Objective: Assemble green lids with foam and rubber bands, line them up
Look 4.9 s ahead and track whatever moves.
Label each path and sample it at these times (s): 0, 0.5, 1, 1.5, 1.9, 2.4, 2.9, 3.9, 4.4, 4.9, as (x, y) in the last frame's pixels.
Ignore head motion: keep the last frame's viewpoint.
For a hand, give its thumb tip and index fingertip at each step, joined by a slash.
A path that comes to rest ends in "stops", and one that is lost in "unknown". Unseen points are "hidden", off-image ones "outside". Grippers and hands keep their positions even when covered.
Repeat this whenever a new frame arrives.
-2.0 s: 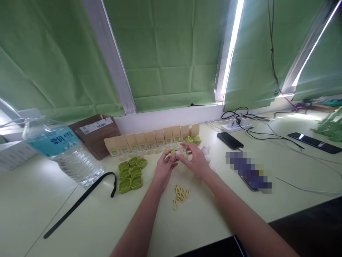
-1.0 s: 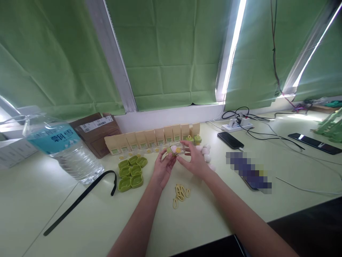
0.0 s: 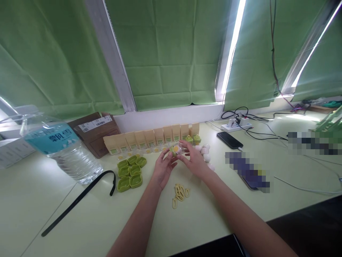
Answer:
small clear jar with green lid: (176, 149) (178, 148) (180, 149) (180, 151) (179, 154) (174, 154) (176, 155) (181, 150) (181, 141) (182, 143)
left hand: (173, 153)/(170, 149) (174, 154)/(172, 148) (175, 153)/(178, 151) (177, 155)/(175, 147) (176, 154)/(175, 148) (170, 151)/(172, 152) (173, 152)/(174, 153) (176, 156)/(178, 157) (177, 156)/(178, 156) (173, 155)/(174, 154)
right hand: (178, 155)/(179, 142) (178, 157)/(181, 140) (181, 153)/(185, 137) (180, 153)/(185, 137) (180, 152)/(181, 141) (175, 161)/(174, 147) (176, 163)/(174, 150) (180, 155)/(180, 148) (182, 145)/(177, 141) (179, 181)/(177, 184)

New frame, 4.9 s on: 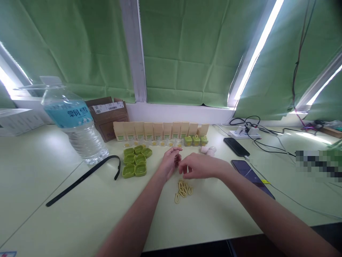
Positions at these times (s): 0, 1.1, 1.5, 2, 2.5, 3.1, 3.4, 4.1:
green square lid: (141, 170) (141, 170) (147, 171) (155, 172) (182, 159) (181, 156) (180, 157) (181, 153)
left hand: (181, 151)/(181, 150) (183, 153)/(183, 152) (174, 159)/(174, 156) (152, 177)/(153, 175) (185, 161)/(185, 162) (182, 160)/(182, 153) (182, 162)/(181, 155) (186, 160)/(182, 149)
right hand: (186, 177)/(183, 179) (184, 158)/(181, 158) (187, 160)/(184, 160) (185, 161)/(183, 161) (188, 155)/(187, 156) (187, 160)/(185, 160) (187, 161)/(185, 160) (187, 156)/(183, 154)

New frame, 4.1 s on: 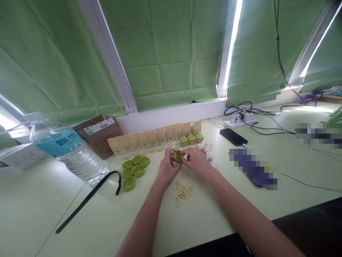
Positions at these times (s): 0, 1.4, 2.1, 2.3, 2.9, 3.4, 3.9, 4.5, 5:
left hand: (181, 162)/(176, 152) (182, 164)/(180, 153) (183, 164)/(182, 154) (184, 163)/(181, 153) (180, 156)/(171, 147) (178, 154)/(175, 147) (178, 156)/(176, 151) (179, 157)/(177, 153) (181, 159)/(179, 153)
right hand: (181, 158)/(178, 156) (182, 159)/(180, 160) (180, 158)/(179, 160) (180, 159)/(178, 159) (181, 153)/(179, 147) (181, 154)/(180, 148) (180, 156)/(180, 151) stops

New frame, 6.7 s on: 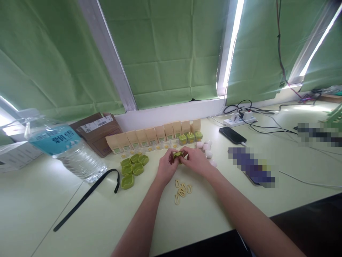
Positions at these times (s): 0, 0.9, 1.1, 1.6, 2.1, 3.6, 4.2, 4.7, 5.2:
left hand: (179, 159)/(179, 154) (178, 160)/(179, 156) (178, 160)/(179, 155) (179, 159)/(178, 152) (178, 155)/(175, 150) (175, 153)/(174, 145) (182, 158)/(176, 149) stops
right hand: (181, 158)/(179, 155) (180, 157)/(180, 157) (180, 157)/(180, 157) (181, 157)/(179, 154) (180, 151)/(178, 147) (180, 151)/(177, 146) (182, 153)/(182, 145) (183, 151)/(183, 144) (184, 150)/(184, 144)

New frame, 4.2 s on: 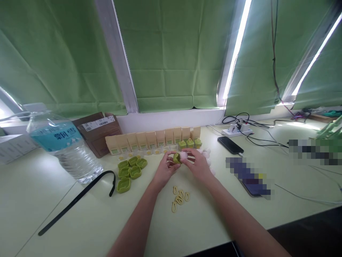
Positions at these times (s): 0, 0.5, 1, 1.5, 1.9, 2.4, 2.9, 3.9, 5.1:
left hand: (182, 164)/(176, 154) (183, 164)/(177, 155) (182, 162)/(176, 153) (180, 161)/(176, 150) (179, 160)/(175, 150) (178, 160)/(175, 151) (178, 161)/(174, 151) (178, 158)/(179, 154) (177, 157)/(180, 158)
right hand: (182, 159)/(182, 151) (183, 157)/(184, 150) (184, 156)/(184, 150) (183, 158)/(184, 153) (185, 156)/(183, 153) (184, 157)/(182, 154) (181, 159)/(180, 156) (181, 161)/(178, 154) (177, 166)/(175, 156)

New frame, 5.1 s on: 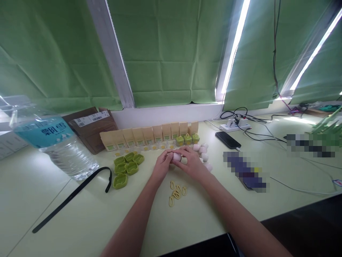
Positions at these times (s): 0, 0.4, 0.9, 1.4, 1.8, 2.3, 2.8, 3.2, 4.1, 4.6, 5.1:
left hand: (173, 153)/(177, 153) (174, 154)/(177, 153) (175, 154)/(178, 151) (175, 155)/(179, 153) (177, 155)/(181, 152) (177, 157)/(176, 148) (176, 158)/(175, 147) (178, 162)/(177, 148) (181, 164)/(178, 151) (180, 163)/(179, 150) (175, 156)/(173, 149)
right hand: (174, 162)/(171, 152) (174, 162)/(172, 154) (175, 159)/(174, 151) (177, 160)/(178, 157) (177, 161)/(177, 158) (178, 154)/(178, 147) (181, 151)/(178, 142) (180, 153)/(174, 145) (177, 156)/(173, 148) (177, 157)/(173, 149) (177, 156)/(172, 146)

